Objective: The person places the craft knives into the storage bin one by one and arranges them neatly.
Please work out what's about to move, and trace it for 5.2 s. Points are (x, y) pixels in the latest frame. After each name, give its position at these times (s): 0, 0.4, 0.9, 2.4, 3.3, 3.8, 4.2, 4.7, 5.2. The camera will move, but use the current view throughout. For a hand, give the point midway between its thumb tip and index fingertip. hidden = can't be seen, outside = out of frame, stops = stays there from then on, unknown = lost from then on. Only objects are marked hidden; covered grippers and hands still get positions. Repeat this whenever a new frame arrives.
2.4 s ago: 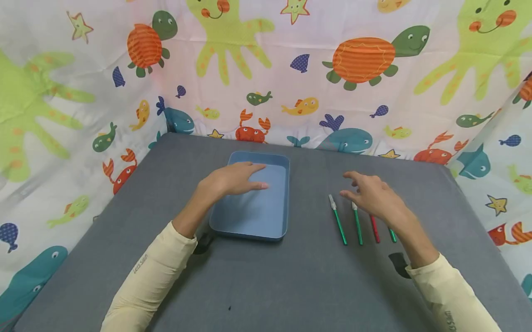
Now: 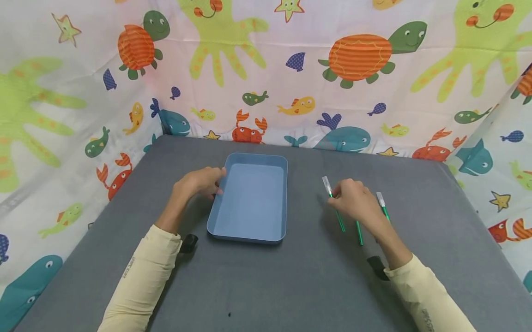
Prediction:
green craft knife: (334, 204) (304, 194) (275, 191) (220, 209) stops
right hand: (333, 201) (305, 189) (275, 188) (223, 204) (222, 204) (219, 210) (219, 212) (220, 215) (240, 202)

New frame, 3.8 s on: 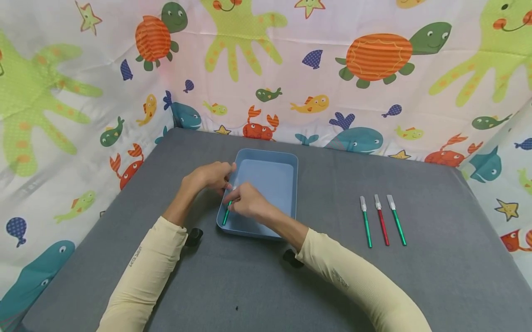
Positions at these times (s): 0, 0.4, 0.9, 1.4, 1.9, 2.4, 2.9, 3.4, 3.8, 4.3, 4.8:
green craft knife: (367, 222) (367, 222) (367, 222) (367, 222) (367, 222) (367, 222) (367, 222) (368, 221) (365, 220) (362, 216) (353, 206)
right hand: (230, 206) (230, 207) (231, 210) (251, 198) (286, 188) (346, 191) (365, 208) (365, 215) (365, 219) (363, 216) (352, 204)

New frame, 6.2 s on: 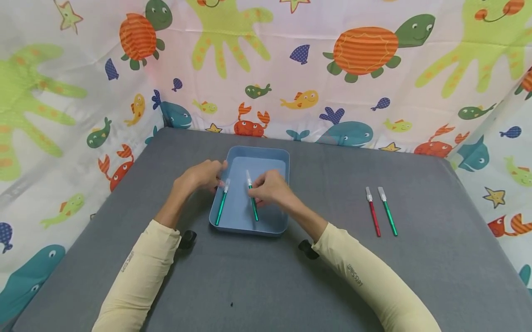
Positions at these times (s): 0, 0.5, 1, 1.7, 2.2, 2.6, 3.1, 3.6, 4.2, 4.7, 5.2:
green craft knife: (252, 196) (236, 206) (225, 206) stops
green craft knife: (388, 211) (388, 211) (388, 211) (388, 211) (388, 211) (388, 211) (388, 211) (388, 211) (385, 216) (389, 214) (366, 197)
right hand: (253, 194) (236, 199) (230, 201) (230, 201) (264, 185) (316, 176) (379, 179) (390, 198) (386, 211) (390, 211) (364, 192)

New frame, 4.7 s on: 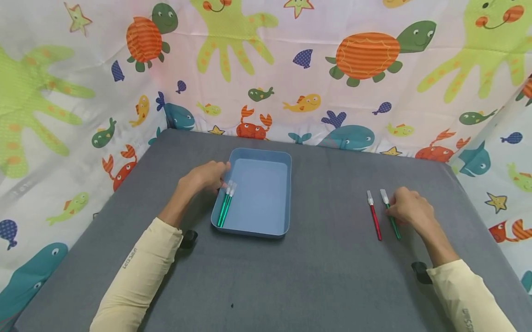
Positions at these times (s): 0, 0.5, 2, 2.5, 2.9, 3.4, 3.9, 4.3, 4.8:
green craft knife: (391, 215) (366, 198) (246, 205) (230, 207) stops
right hand: (391, 214) (366, 195) (247, 203) (238, 207) (240, 205) (292, 181) (371, 197) (377, 214) (373, 214)

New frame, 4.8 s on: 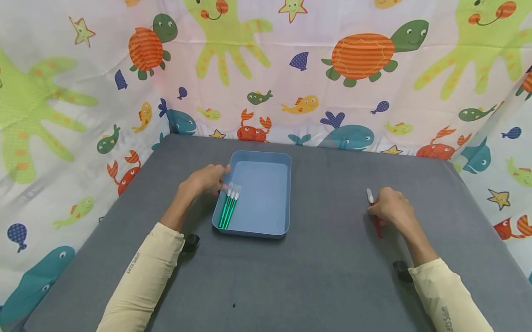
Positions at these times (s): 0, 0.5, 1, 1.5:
red craft knife: (375, 213) (350, 195) (293, 194) hidden
right hand: (373, 212) (347, 193) (292, 190) unknown

